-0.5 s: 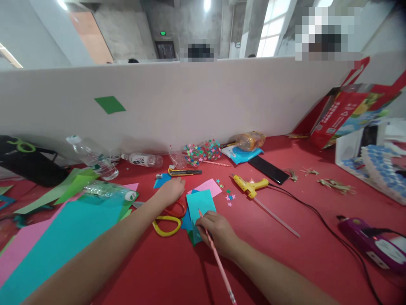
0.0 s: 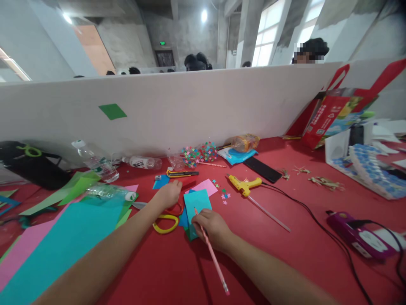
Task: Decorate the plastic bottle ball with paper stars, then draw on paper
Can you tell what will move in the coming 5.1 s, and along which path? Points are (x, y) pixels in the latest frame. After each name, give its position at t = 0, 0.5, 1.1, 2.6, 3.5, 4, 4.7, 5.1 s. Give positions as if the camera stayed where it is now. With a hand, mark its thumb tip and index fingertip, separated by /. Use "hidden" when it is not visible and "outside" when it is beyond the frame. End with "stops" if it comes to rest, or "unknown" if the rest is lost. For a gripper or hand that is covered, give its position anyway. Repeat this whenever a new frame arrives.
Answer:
pink pencil: (211, 251) (226, 224) (244, 235) (244, 230) (252, 238) (247, 235) stops
red paper sheet: (184, 186) (185, 216) (206, 258) (215, 259) stops
left hand: (184, 193)/(183, 185) (180, 211)/(183, 205) (190, 236)/(196, 227) (219, 293)/(225, 270) (216, 285)/(217, 261) (221, 286)/(219, 262) stops
right hand: (196, 225)/(194, 229) (208, 203)/(207, 198) (223, 228)/(216, 225) (216, 235)/(215, 234) (219, 245)/(220, 249) (219, 247)/(218, 250) (217, 240)/(217, 244) (219, 240)/(219, 244)

